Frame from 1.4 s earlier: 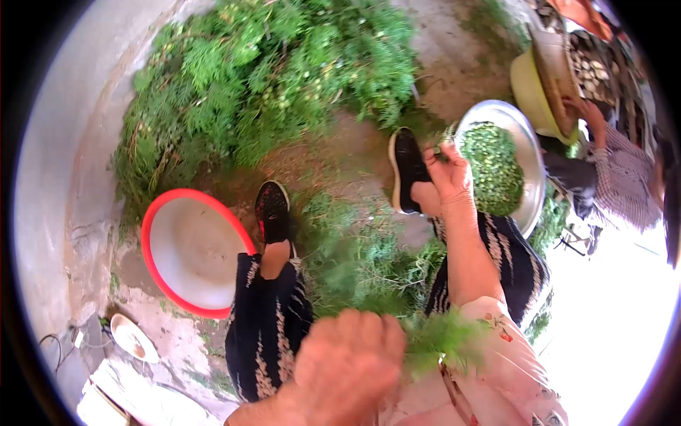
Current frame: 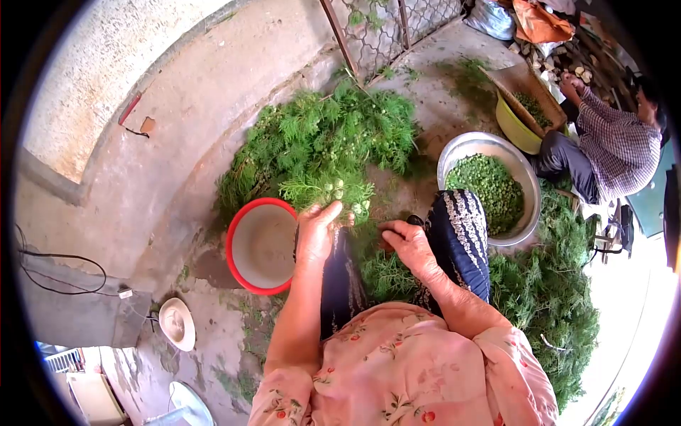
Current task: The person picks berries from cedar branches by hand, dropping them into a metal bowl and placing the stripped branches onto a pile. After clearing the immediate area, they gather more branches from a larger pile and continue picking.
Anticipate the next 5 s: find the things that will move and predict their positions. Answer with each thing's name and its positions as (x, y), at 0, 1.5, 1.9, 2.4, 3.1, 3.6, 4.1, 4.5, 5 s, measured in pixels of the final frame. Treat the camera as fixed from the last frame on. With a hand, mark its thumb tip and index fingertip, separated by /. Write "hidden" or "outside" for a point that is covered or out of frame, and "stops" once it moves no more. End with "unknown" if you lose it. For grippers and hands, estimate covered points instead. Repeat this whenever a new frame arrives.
small cedar sprig with berries: (330, 194) (356, 200) (353, 196) (354, 196) (361, 197) (346, 195) (354, 201) (354, 199) (347, 194)
left hand: (338, 203)/(339, 195) (364, 212)/(365, 214) (372, 214)/(372, 213) (352, 200)/(356, 209) (353, 203)/(356, 210) (339, 198)/(345, 201) (353, 203)/(357, 205) (369, 204)/(365, 213) (368, 204)/(361, 215)
right hand: (387, 232)/(383, 227) (399, 189)/(392, 195) (373, 211)/(380, 210) (380, 200)/(371, 219) (389, 216)/(384, 241) (402, 203)/(393, 203) (380, 210)/(371, 226) (368, 222)/(364, 235) (376, 239)/(378, 259)

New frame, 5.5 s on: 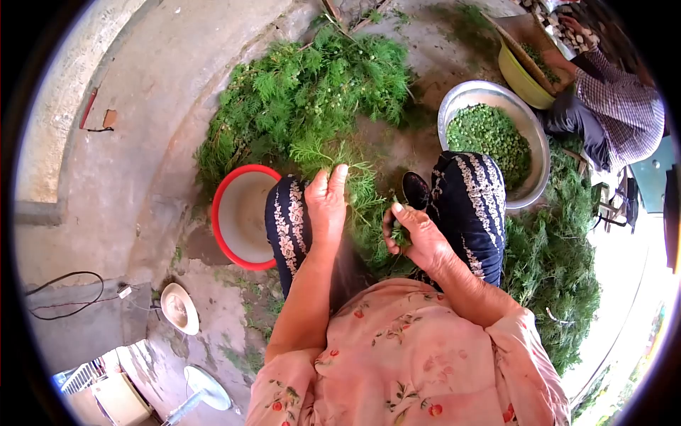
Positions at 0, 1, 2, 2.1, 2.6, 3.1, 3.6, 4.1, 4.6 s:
small cedar sprig with berries: (338, 170) (363, 171) (386, 195) (400, 210) (394, 223) (398, 223) (402, 218) (360, 171) (385, 180)
left hand: (342, 169)/(341, 182) (375, 182)/(363, 194) (370, 194)/(377, 184) (371, 198)/(385, 182) (377, 203)/(387, 190) (382, 204)/(391, 194) (385, 202)/(395, 190) (354, 175)/(353, 171) (381, 188)/(374, 182)
right hand: (395, 206)/(389, 227) (375, 199)/(373, 198) (406, 188)/(399, 196) (410, 183)/(397, 196) (389, 202)/(379, 205) (396, 216)/(395, 227) (403, 221)/(399, 237) (481, 173)/(469, 188) (550, 115)/(535, 114)

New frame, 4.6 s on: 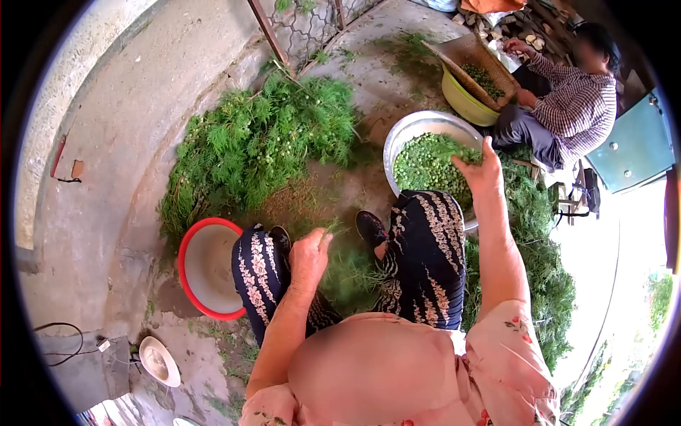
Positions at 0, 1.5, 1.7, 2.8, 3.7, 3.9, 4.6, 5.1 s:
left hand: (330, 236)/(323, 230) (334, 258)/(330, 244) (308, 240)/(308, 232) (229, 264)/(241, 255) (290, 256)/(296, 247) (315, 271)/(319, 260) (308, 269)/(309, 259) (315, 275)/(312, 263)
right hand: (487, 138)/(474, 139) (465, 153)/(460, 150) (456, 150)/(451, 146) (375, 166)/(367, 160) (400, 170)/(394, 164) (394, 171)/(388, 165) (362, 181)/(360, 167) (341, 186)/(331, 173)

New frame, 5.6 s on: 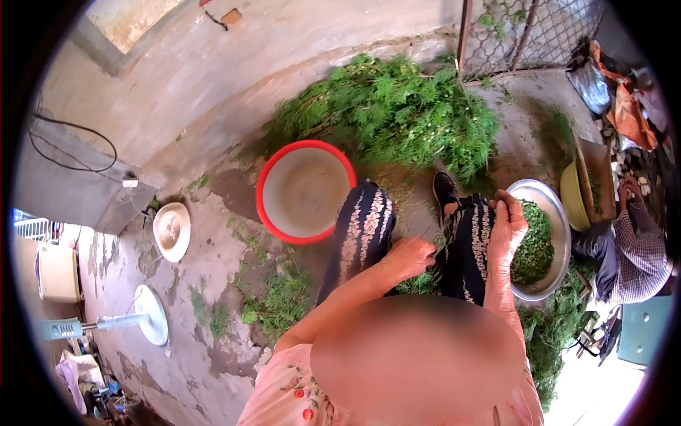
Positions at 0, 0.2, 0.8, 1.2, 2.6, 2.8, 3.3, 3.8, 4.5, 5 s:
forked cedar branch with berries: hidden hidden hidden hidden hidden hidden hidden hidden (359, 165) (377, 185)
left hand: (432, 262)/(429, 254) (430, 263)/(423, 256) (418, 269)/(414, 261) (384, 232)/(388, 222) (421, 147)/(422, 136) (410, 154)/(414, 141) (373, 165)/(376, 158) (362, 212)/(363, 207) (358, 226)/(358, 220) (359, 226)/(358, 220)
right hand: (502, 202)/(500, 191) (502, 202)/(500, 192) (507, 206)/(504, 196) (503, 205)/(503, 196) (369, 167)/(369, 157) (357, 146)/(361, 138) (406, 162)/(409, 158) (373, 148)/(373, 140) (382, 171)/(383, 165) (405, 181)/(407, 181)

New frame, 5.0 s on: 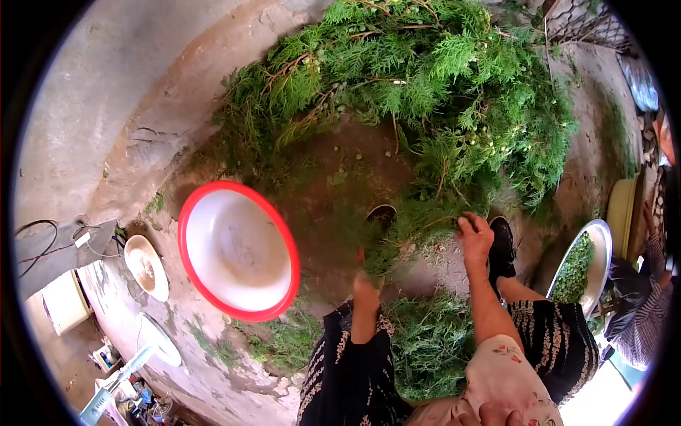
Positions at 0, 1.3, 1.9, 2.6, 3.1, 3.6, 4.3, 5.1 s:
forked cedar branch with berries: (415, 226) (385, 239) (385, 239) (385, 239) (385, 239) (385, 239) (385, 239) (591, 175)
left hand: (384, 282)/(383, 269) (375, 286)/(375, 272) (379, 287)/(379, 274) (377, 287)/(379, 275) (400, 310)/(404, 292) (482, 413)/(488, 393) (529, 380)/(525, 378) (612, 316)/(599, 309)
right hand: (459, 223)/(461, 219) (355, 167)/(345, 159) (358, 184)/(351, 175) (371, 183)/(364, 179) (351, 206)/(346, 199) (531, 216)/(532, 210) (488, 223)/(497, 219) (627, 285)/(618, 288)

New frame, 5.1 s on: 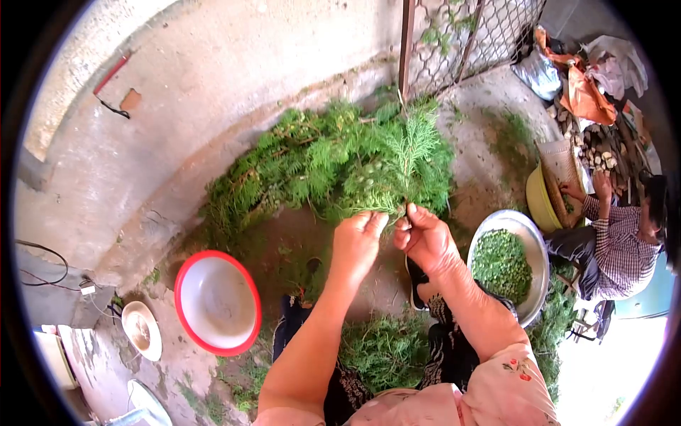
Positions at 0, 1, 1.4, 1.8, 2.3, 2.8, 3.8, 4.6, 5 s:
forked cedar branch with berries: (392, 176) (365, 195) (373, 201) (377, 207) (380, 212) (368, 209) (376, 229) (357, 238) (356, 243)
left hand: (385, 218)/(384, 223) (401, 208)/(392, 194) (407, 213)/(397, 196) (417, 214)/(404, 198) (415, 207)/(393, 191) (407, 201)/(394, 196) (414, 214)/(406, 209) (376, 211)/(382, 208) (364, 200)/(384, 224)
right hand: (413, 206)/(409, 212) (448, 192)/(453, 177) (421, 213)/(429, 191) (431, 197)/(429, 193) (459, 182)/(449, 184) (438, 197)/(436, 199) (467, 176)/(456, 179) (445, 193)/(425, 205) (453, 191)/(431, 218)

